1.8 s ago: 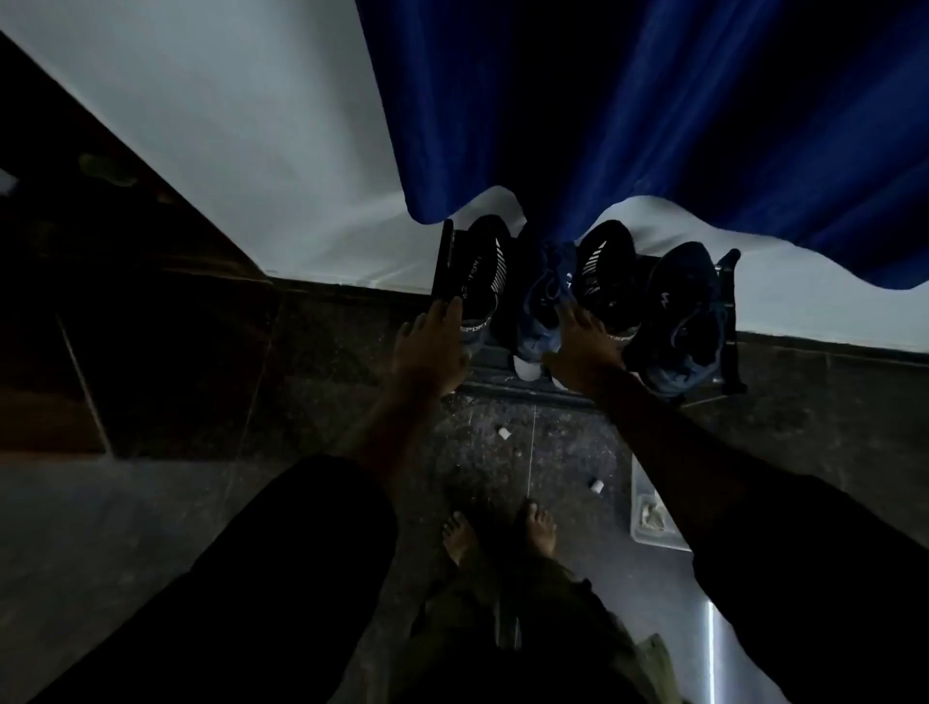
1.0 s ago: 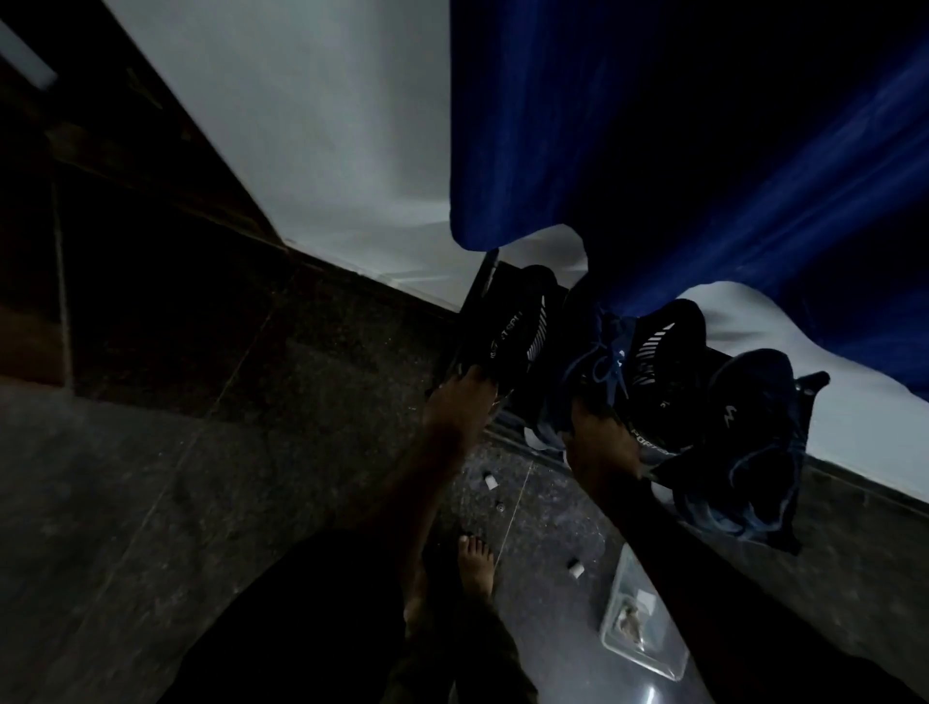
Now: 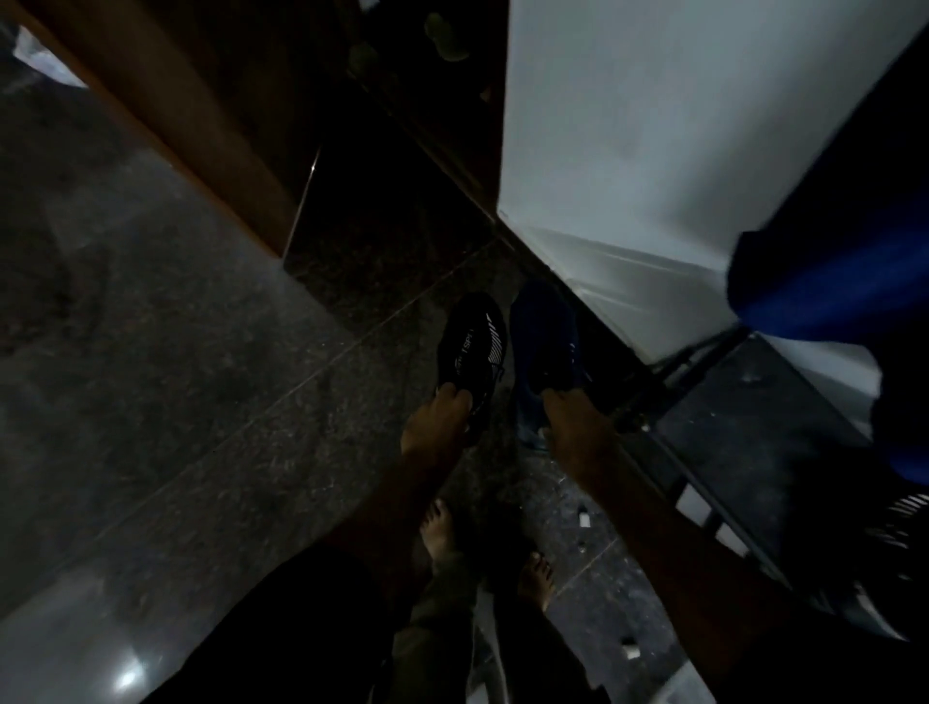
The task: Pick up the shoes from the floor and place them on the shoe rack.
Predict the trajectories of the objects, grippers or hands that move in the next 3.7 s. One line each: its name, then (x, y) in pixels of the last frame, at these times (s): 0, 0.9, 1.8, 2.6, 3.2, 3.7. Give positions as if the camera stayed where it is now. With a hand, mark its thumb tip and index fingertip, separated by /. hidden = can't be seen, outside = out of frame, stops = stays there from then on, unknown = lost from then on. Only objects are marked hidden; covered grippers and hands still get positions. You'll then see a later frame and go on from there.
black sneaker with white stripes: (473, 356) (464, 337) (465, 353) stops
blue lace-up sneaker: (546, 356) (516, 344) (513, 356) stops
black sneaker with white stripes: (897, 559) (897, 559) (897, 559) (908, 538) (848, 511) (851, 498)
blue lace-up sneaker: outside outside outside outside (923, 629) outside
left hand: (467, 427)/(462, 405) (457, 368)/(459, 354) (595, 403)/(594, 364) outside (850, 637)/(873, 619) (902, 591)/(926, 569)
right hand: (546, 421)/(545, 399) (512, 376)/(511, 364) (624, 391)/(632, 379) outside outside outside

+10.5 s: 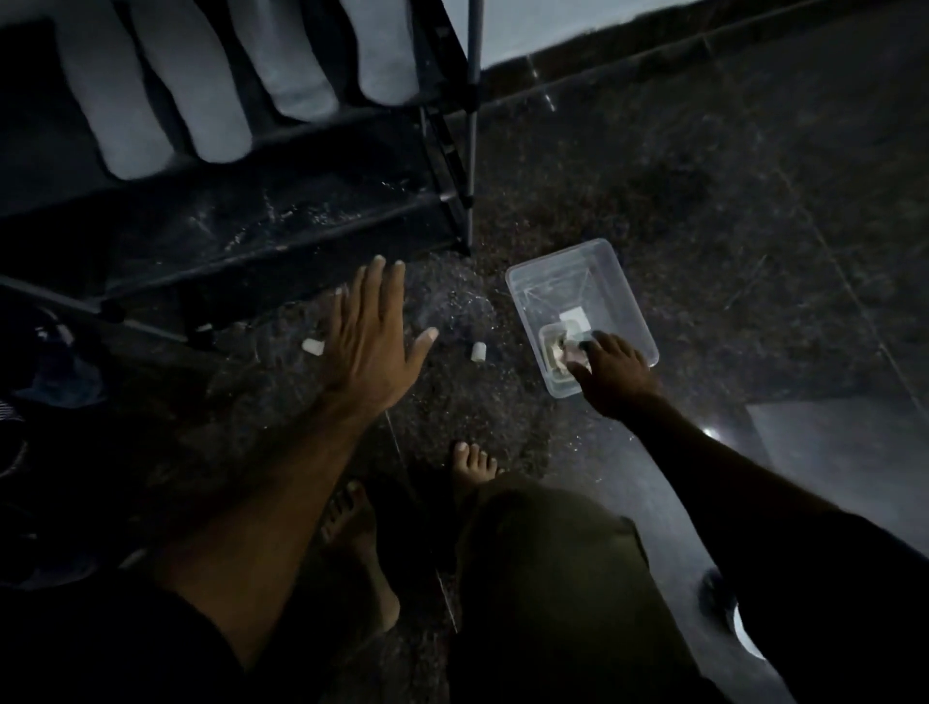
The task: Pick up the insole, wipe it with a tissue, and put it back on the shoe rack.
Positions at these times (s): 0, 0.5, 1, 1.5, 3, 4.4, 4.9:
crumpled white tissue: (566, 353) (564, 353) (565, 352) (470, 302) (452, 173) (190, 417) outside
gray insole: (383, 44) (383, 44) (383, 44) (383, 44) (380, 40) (157, 396) (161, 400)
left hand: (432, 327)/(393, 265) (456, 343)/(427, 293) (449, 357)/(419, 309) (458, 296)/(465, 299) (373, 112)/(378, 123) outside/(31, 241) outside/(43, 250)
right hand: (570, 362)/(582, 341) (565, 376)/(567, 348) (576, 362)/(582, 358) (494, 310)/(489, 301) (459, 169)/(450, 166) (160, 418)/(164, 412) outside

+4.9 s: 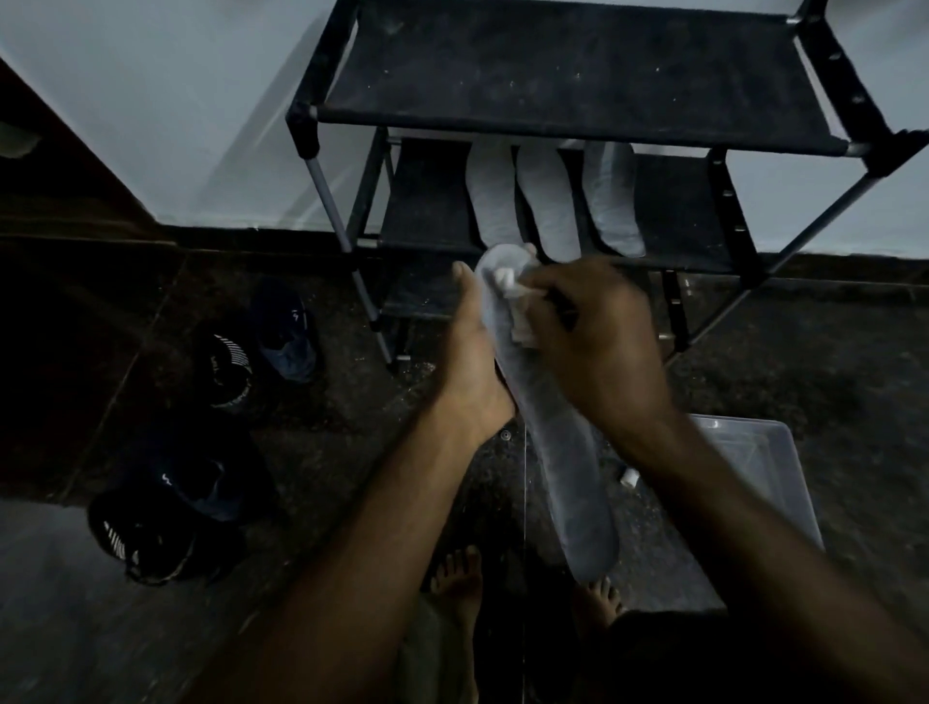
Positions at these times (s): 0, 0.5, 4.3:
crumpled white tissue: (514, 300) (528, 292) (524, 326)
gray insole: (549, 414) (572, 426) (540, 382)
left hand: (478, 276)/(527, 292) (509, 278)/(573, 287) (467, 249)/(516, 268)
right hand: (525, 286)/(514, 283) (538, 301)/(530, 299) (527, 306)/(521, 314)

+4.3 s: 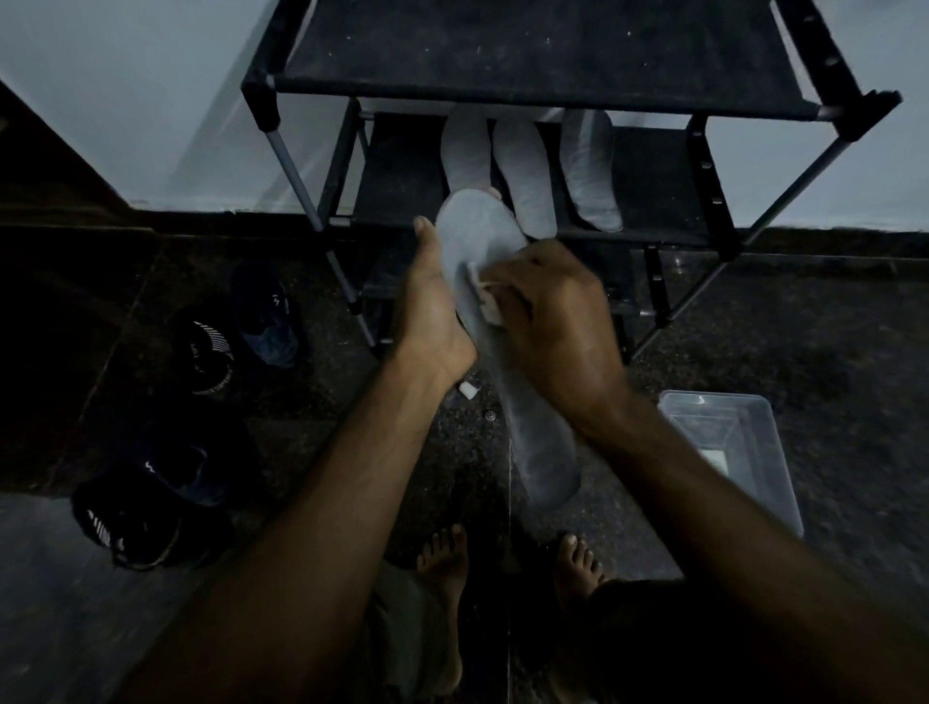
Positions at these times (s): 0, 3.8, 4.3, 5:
crumpled white tissue: (486, 298) hidden (504, 269) (547, 263)
gray insole: (508, 356) hidden hidden (510, 325)
right hand: (486, 276)/(485, 286) (491, 283)/(478, 275) (509, 242)/(499, 271) (545, 243)/(536, 237)

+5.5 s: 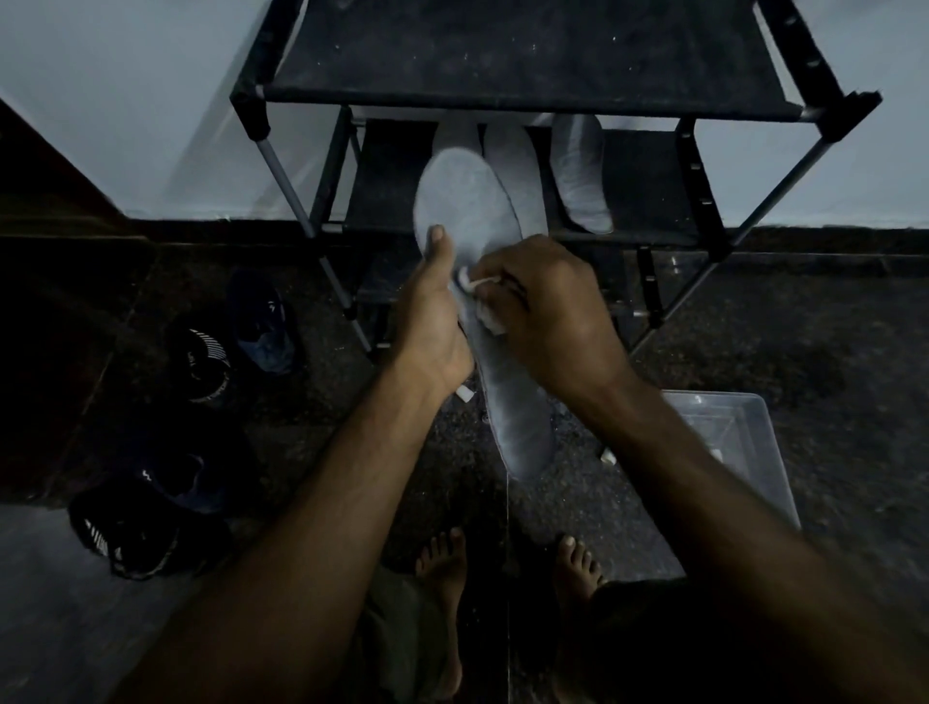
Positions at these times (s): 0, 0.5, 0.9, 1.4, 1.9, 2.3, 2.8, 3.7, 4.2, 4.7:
crumpled white tissue: (478, 295) (484, 274) (491, 273) (500, 284) (466, 314) (464, 316) (467, 304) (492, 273) (526, 270) (530, 274)
gray insole: (491, 327) (495, 322) (496, 322) (492, 314) (475, 273) (475, 271) (477, 263) (502, 324) (516, 324) (518, 328)
left hand: (442, 233)/(490, 248) (448, 235)/(500, 251) (446, 236)/(497, 251) (434, 233)/(493, 247) (433, 227)/(490, 247) (427, 229)/(487, 247) (446, 235)/(506, 255) (459, 240)/(514, 257) (462, 242)/(523, 259) (468, 241)/(524, 253)
right hand: (481, 276)/(480, 292) (486, 252)/(485, 265) (494, 257)/(494, 263) (500, 257)/(503, 292) (472, 299)/(466, 312) (467, 296)/(465, 317) (467, 280)/(470, 316) (498, 253)/(494, 279) (529, 246)/(523, 264) (533, 245)/(528, 260)

